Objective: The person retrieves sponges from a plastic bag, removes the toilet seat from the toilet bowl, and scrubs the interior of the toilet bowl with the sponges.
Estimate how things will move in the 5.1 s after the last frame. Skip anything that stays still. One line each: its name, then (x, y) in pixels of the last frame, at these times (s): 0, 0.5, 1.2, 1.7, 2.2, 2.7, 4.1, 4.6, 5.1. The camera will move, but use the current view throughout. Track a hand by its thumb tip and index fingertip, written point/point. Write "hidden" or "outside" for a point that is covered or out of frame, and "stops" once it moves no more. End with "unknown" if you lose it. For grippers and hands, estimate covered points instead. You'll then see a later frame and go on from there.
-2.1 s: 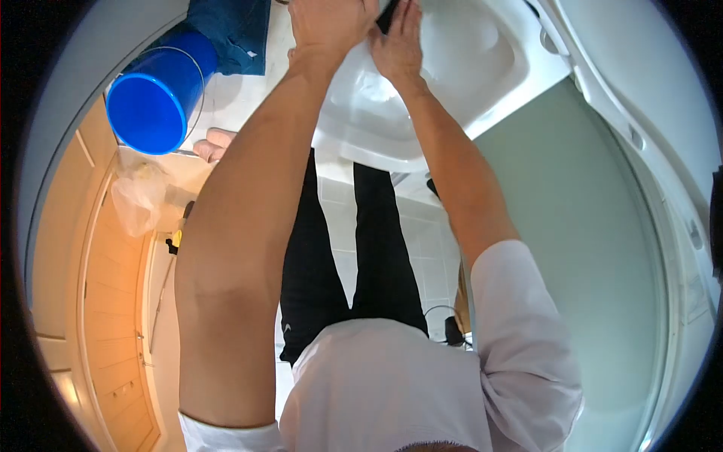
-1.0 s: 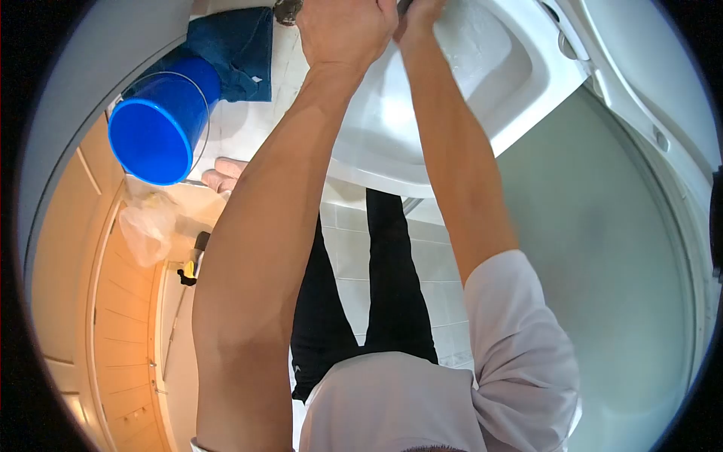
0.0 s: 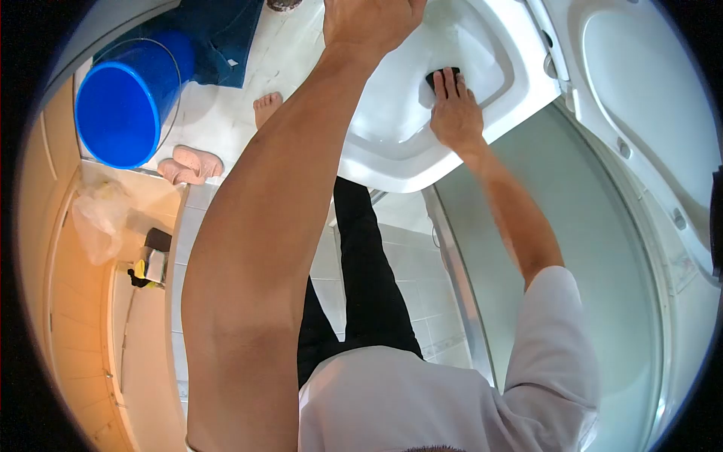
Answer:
black scouring pad: (443, 78) (459, 43) (400, 98) (367, 94) (345, 89) (338, 113) (330, 150) (366, 166) (367, 119)
right hand: (439, 90)/(441, 62) (457, 63)/(458, 37) (389, 112)/(409, 81) (357, 113)/(358, 77) (346, 116)/(340, 85) (340, 127)/(339, 118) (320, 176)/(315, 151) (349, 189)/(358, 166) (360, 134)/(368, 106)

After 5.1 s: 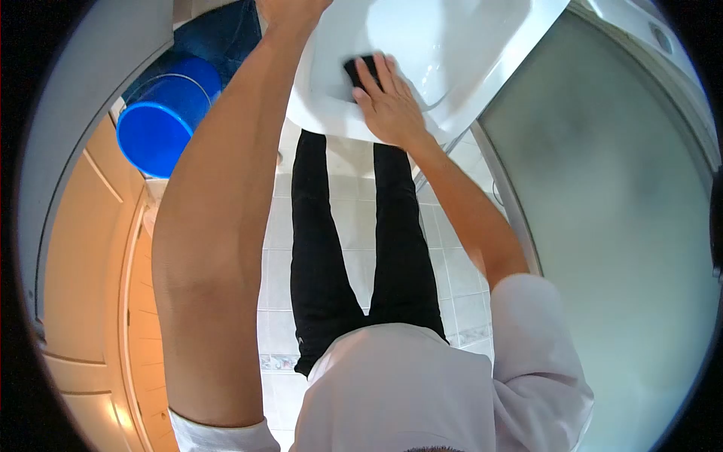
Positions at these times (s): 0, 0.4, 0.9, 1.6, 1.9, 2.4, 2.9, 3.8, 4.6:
black scouring pad: (363, 71) outside (332, 19) (385, 2) (333, 36) hidden hidden (330, 81) (305, 95)
right hand: (358, 87)/(361, 59) (360, 3)/outside (315, 23)/outside (374, 17)/outside (328, 51)/(330, 22) unknown

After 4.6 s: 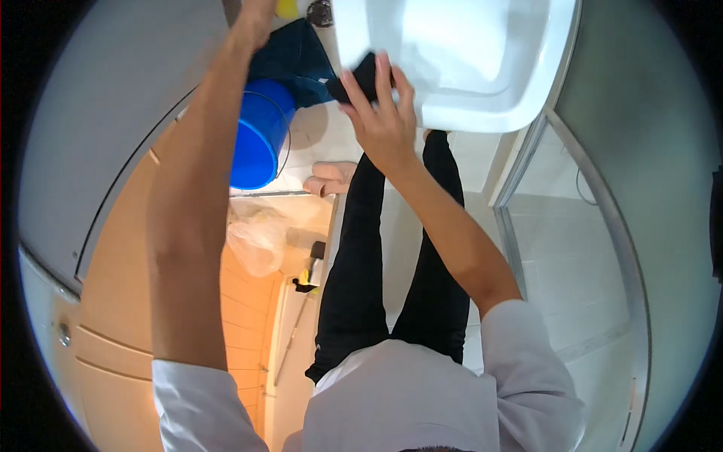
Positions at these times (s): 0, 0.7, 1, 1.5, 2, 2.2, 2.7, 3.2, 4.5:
black scouring pad: (361, 79) outside outside outside (338, 44) (411, 110) (485, 92) (516, 66) (444, 88)
yellow sponge: (286, 8) (307, 56) (312, 54) (311, 55) (257, 48) (265, 40) (287, 19) outside hidden
left hand: outside (305, 57)/(300, 50) (308, 54)/(304, 47) (305, 56)/(303, 47) (256, 37)/(246, 32) outside outside stops
right hand: (343, 94)/(340, 62) outside outside outside (334, 76)/(326, 40) (411, 130)/(395, 99) (473, 112)/(466, 77) (498, 68)/(504, 38) (444, 98)/(448, 77)

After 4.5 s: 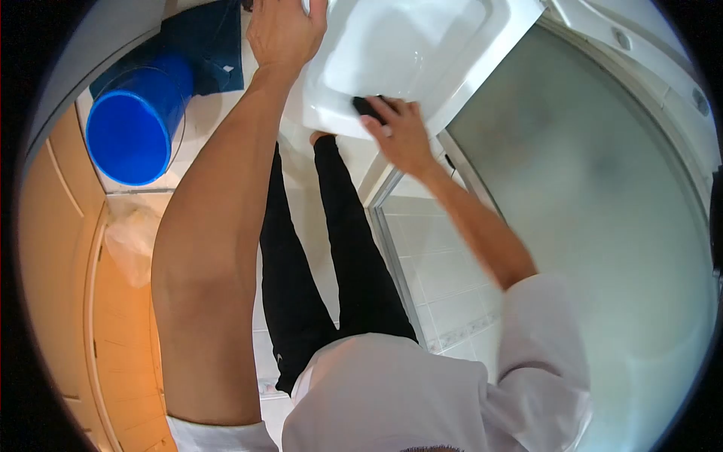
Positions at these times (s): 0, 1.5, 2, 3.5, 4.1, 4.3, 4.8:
black scouring pad: (373, 108) outside hidden outside (363, 11) outside (391, 2)
right hand: (372, 118)/(378, 98) (374, 2)/outside outside outside (351, 11)/outside outside (378, 2)/outside

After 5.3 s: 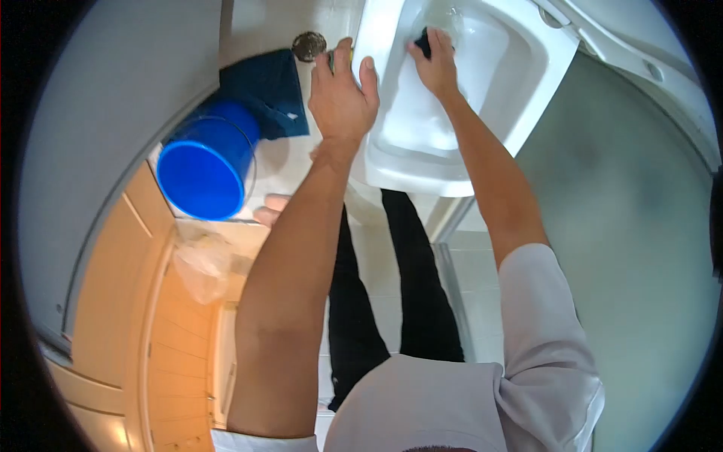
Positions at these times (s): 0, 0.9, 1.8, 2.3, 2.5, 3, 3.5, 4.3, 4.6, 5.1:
black scouring pad: (424, 43) (398, 38) (510, 97) (493, 97) (492, 96) (492, 95) (439, 66) (474, 115) (491, 87) (486, 76)
yellow sponge: (343, 56) hidden (343, 55) (369, 76) (452, 100) (446, 97) (397, 89) (398, 84) stops
left hand: (370, 58)/(349, 36) (369, 57)/(349, 37) (368, 60)/(345, 36) (388, 72)/(356, 46) (456, 92)/(445, 60) (433, 106)/(442, 85) (390, 101)/(413, 80) stops
right hand: (407, 41)/(430, 23) (385, 40)/(412, 17) (513, 113)/(493, 78) (498, 112)/(492, 77) (498, 112)/(492, 76) (494, 110)/(494, 74) (421, 69)/(447, 45) (467, 116)/(468, 92) (475, 95)/(475, 69) (470, 84)/(476, 58)

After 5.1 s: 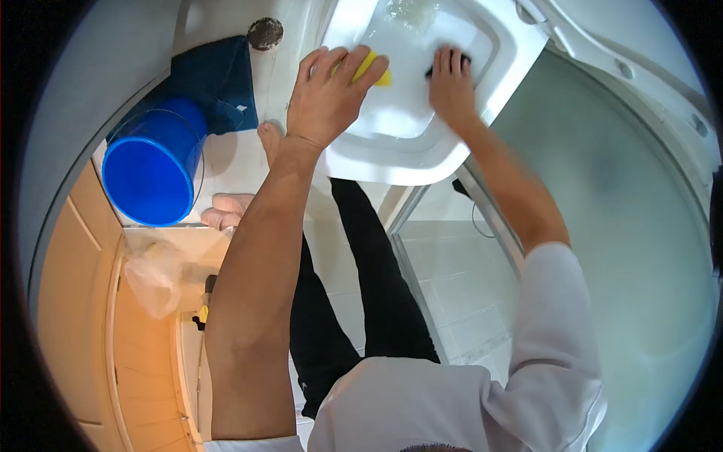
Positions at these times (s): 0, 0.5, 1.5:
black scouring pad: (448, 64) (399, 32) (368, 25)
right hand: (431, 72)/(440, 47) (397, 35)/(404, 12) (356, 35)/(376, 8)

